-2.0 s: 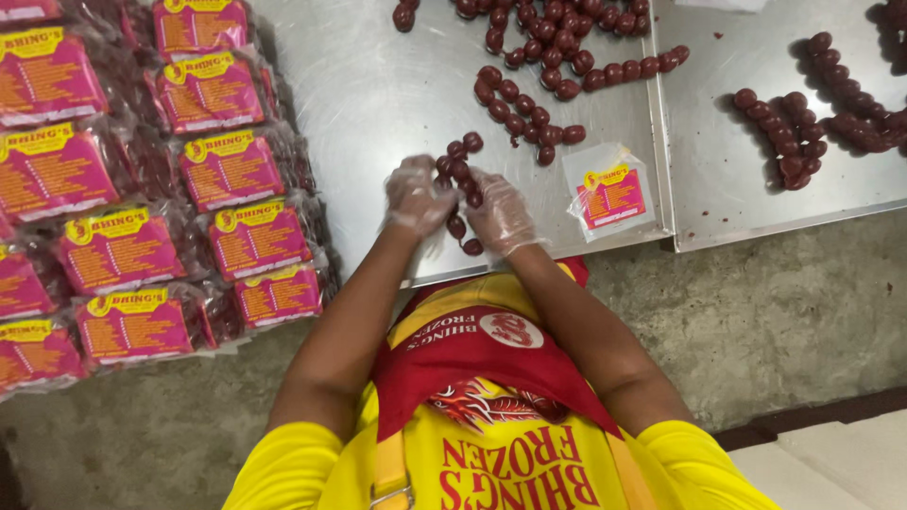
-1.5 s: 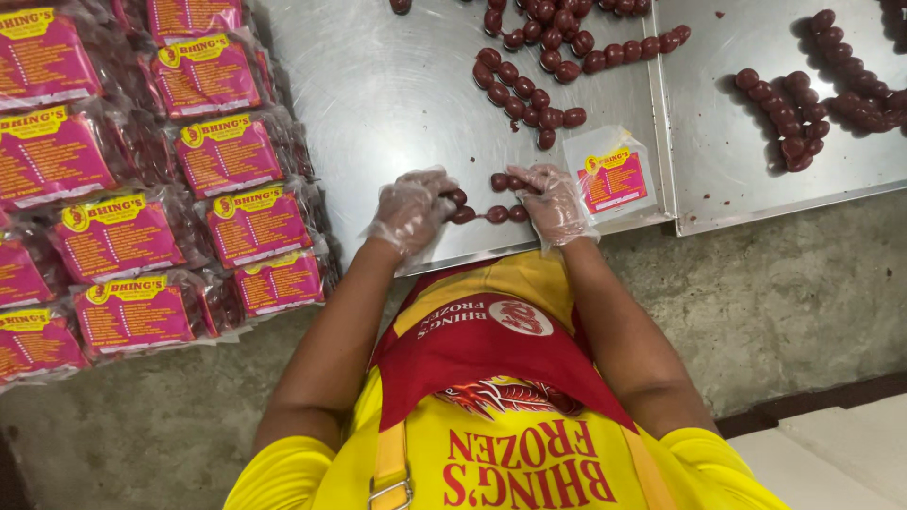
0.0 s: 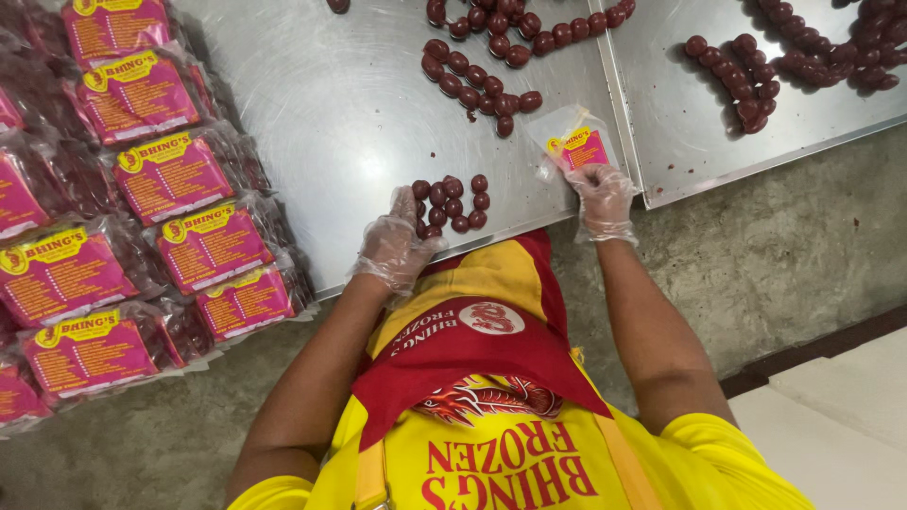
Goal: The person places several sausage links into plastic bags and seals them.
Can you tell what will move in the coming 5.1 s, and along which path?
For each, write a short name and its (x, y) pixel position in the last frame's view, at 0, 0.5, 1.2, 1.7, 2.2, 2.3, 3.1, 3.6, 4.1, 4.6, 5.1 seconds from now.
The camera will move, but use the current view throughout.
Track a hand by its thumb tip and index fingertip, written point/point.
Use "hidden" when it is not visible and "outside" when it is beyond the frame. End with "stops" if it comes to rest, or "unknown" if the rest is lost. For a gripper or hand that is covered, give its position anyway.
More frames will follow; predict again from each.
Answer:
string of red sausage links: (451, 204) (425, 217) stops
plastic bag with pink and yellow label: (578, 150) (608, 145) (432, 151) (432, 115) (418, 149) (427, 141) (415, 112) (426, 230) (402, 158) (421, 171) (424, 161)
clear wrapper with yellow strip: (571, 139) (576, 132) (541, 119) stops
left hand: (447, 243)/(401, 187) (489, 219)/(454, 152) (435, 158)/(437, 160) (445, 173)/(408, 122) (416, 164)/(408, 149) (426, 173)/(411, 153) (412, 144)/(415, 136) (416, 231)/(424, 219) (407, 185)/(392, 186) (424, 193)/(396, 175) (427, 177)/(414, 171)
right hand: (569, 172)/(577, 174) (618, 143)/(636, 159) (467, 165)/(454, 166) (432, 152)/(427, 146) (436, 155)/(435, 160) (433, 145)/(433, 151) (458, 137)/(473, 118) (466, 198)/(465, 194) (430, 153)/(440, 160) (468, 207)/(468, 191) (450, 181)/(464, 179)

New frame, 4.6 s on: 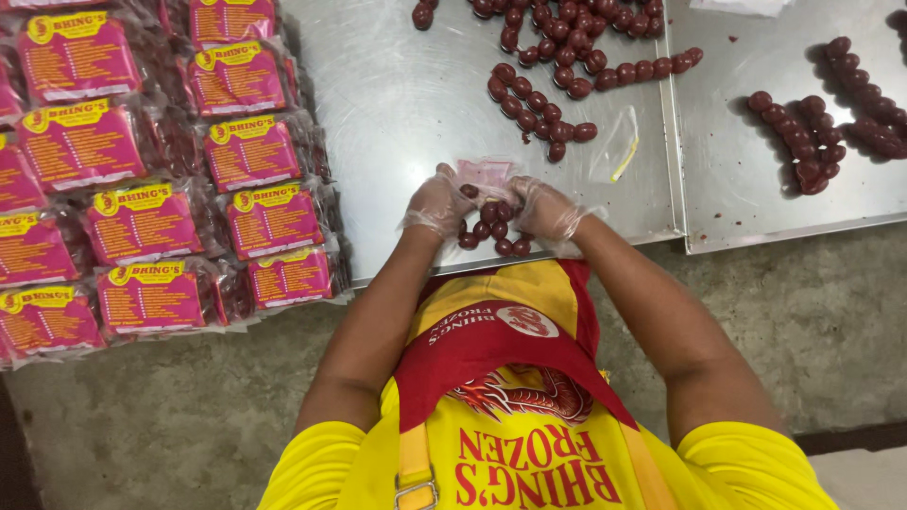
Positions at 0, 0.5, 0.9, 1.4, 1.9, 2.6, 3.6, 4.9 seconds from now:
string of red sausage links: (490, 224) (495, 227) (506, 222) (518, 209) (518, 203) (531, 189) (506, 184) (521, 219)
plastic bag with pink and yellow label: (485, 181) (490, 172) (487, 181) (491, 190) (496, 190) (498, 196) (489, 192) (526, 205)
left hand: (476, 204)/(452, 183) (482, 189)/(470, 182) (482, 233)/(468, 192) (482, 221)/(464, 207) (486, 241)/(492, 195) (465, 217)/(486, 202) (467, 210)/(477, 204) (523, 221)/(529, 196)
right hand: (515, 225)/(517, 209) (501, 197)/(516, 197) (510, 194)/(515, 195) (485, 221)/(509, 204) (507, 250)/(504, 201) (523, 225)/(513, 210) (514, 215)/(508, 206) (572, 204)/(586, 172)

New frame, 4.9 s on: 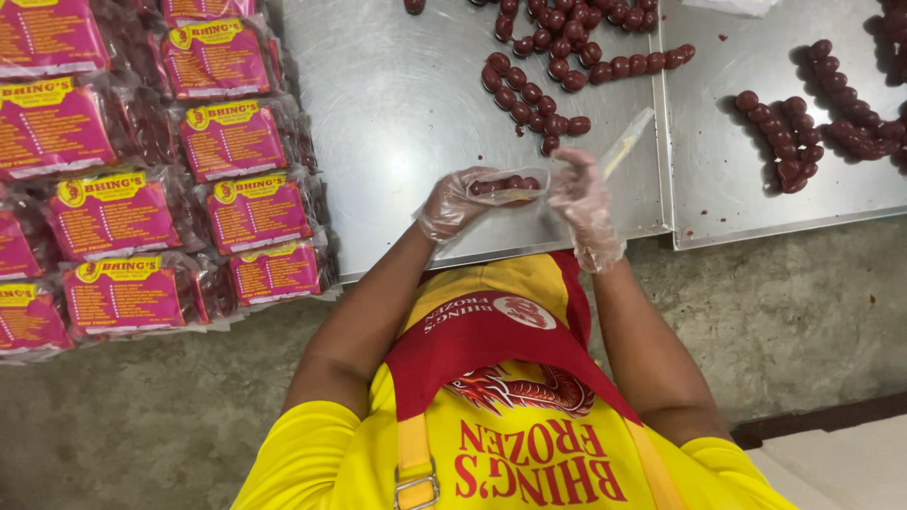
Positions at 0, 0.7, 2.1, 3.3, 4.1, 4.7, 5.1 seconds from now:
string of red sausage links: (503, 186) (487, 226) outside hidden hidden hidden hidden
plastic bag with pink and yellow label: (506, 188) (485, 229) outside outside stops
pack of empty labelled bags: (730, 4) (730, 4) (730, 4) (730, 4) (730, 4) outside outside
left hand: (502, 207)/(509, 183) (478, 208)/(470, 220) outside (495, 138)/(494, 127) (471, 169)/(464, 179) (474, 160)/(465, 179) (478, 155)/(466, 176)
right hand: (551, 191)/(564, 159) (509, 223)/(507, 204) (530, 181)/(531, 176) (529, 185)/(533, 180) (711, 29)/(714, 21) outside outside

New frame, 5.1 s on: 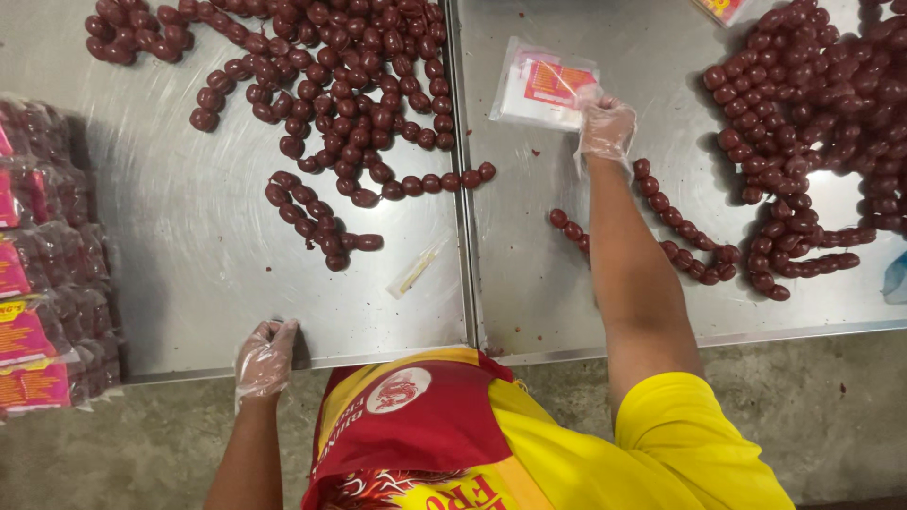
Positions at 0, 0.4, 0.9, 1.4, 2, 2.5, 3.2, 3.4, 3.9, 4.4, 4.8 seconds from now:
right hand: (585, 106)/(586, 112) (580, 104)/(577, 113) (621, 91)/(622, 92) (599, 105)/(600, 106) (646, 72)/(642, 79) (594, 112)/(595, 89) (601, 86)/(598, 78) (611, 85)/(599, 72) (623, 114)/(608, 74) (608, 94)/(604, 69) (644, 74)/(644, 65)

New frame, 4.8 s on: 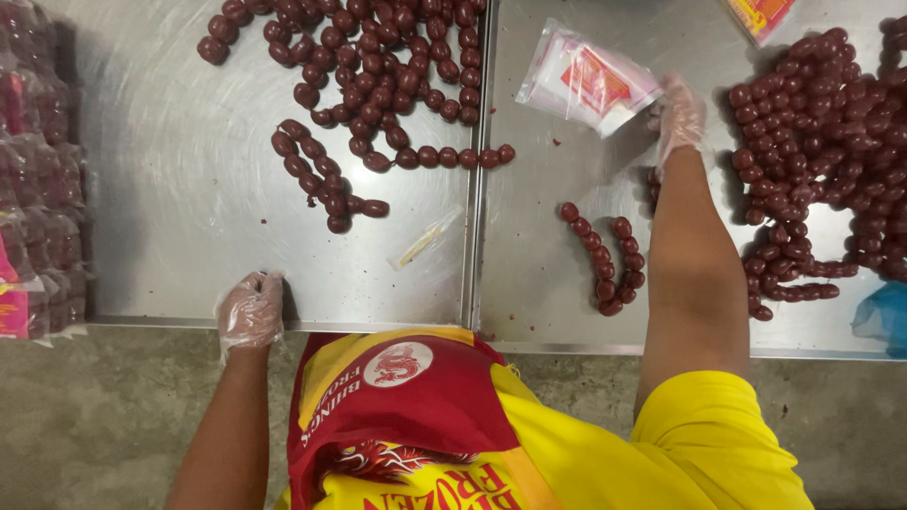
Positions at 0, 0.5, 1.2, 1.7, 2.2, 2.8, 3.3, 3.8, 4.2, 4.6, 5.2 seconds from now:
pack of empty labelled bags: (587, 79) (574, 80) (620, 123) (472, 202) (443, 210) (437, 198) (329, 285) stops
plastic bag with pink and yellow label: hidden hidden hidden hidden (466, 210) (442, 235) (326, 278) (365, 259) (476, 226) (424, 239) (346, 264)
looped string of red sausage links: (325, 174) (325, 174) (325, 174) (325, 174) (325, 174) (325, 174) (325, 174) (325, 174) (368, 191) (340, 280) (296, 305)
left hand: (279, 273)/(272, 294) (277, 272)/(272, 288) (250, 261)/(253, 266) (345, 234)/(347, 239) (421, 266)/(422, 264) (436, 248)/(436, 243) (307, 258)/(308, 260) (313, 242)/(333, 248) (346, 197)/(356, 185) (318, 281)/(321, 270) (294, 337)/(292, 276)
right hand: (671, 79)/(671, 70) (595, 78)/(628, 57) (632, 161)/(648, 152) (504, 249)/(519, 225) (508, 257)/(511, 247) (472, 243)/(483, 208) (349, 291)/(388, 224) (378, 264)/(383, 261) (464, 246)/(457, 244) (421, 264)/(417, 256) (365, 262)/(374, 266)

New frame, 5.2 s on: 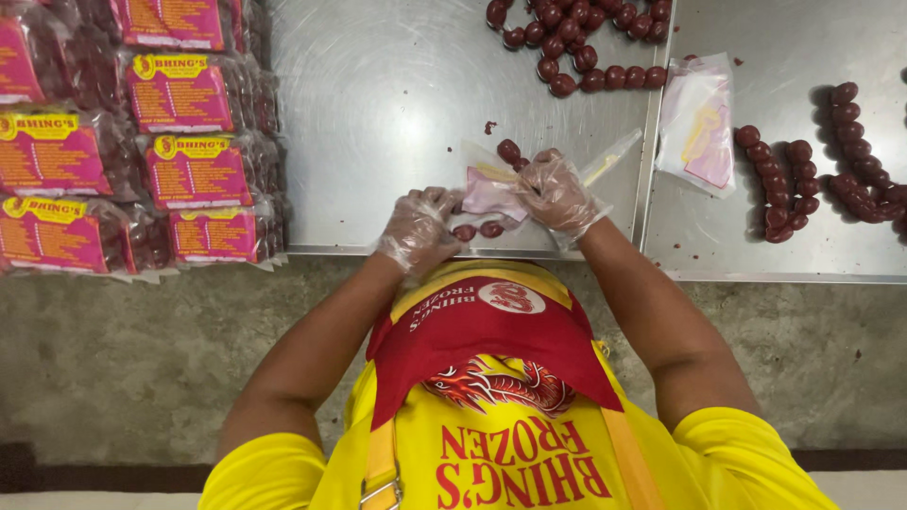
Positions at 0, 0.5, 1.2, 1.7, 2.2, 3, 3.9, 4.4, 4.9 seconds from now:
plastic bag with pink and yellow label: (496, 188) (509, 185) (507, 169) (466, 218) (448, 185) (484, 119) (470, 235) (450, 138) (516, 137)
looped string of red sausage links: (485, 213) (460, 164) (491, 170) (491, 170) (491, 170) (491, 170) (491, 170) (491, 170) (541, 193)
left hand: (464, 251)/(461, 192) (454, 170)/(442, 134) (474, 156)/(475, 119) (456, 188)/(455, 179) (476, 173)/(476, 148) (455, 127)/(467, 119) (439, 224)/(447, 234) (458, 181)/(453, 146) (489, 133)/(487, 140)
right hand: (517, 186)/(524, 192) (518, 208)/(521, 202) (529, 175)/(522, 168) (501, 192)/(496, 151) (474, 216)/(469, 205) (515, 127)/(517, 124) (490, 243)/(488, 236) (464, 136)/(474, 137) (556, 214)/(528, 175)

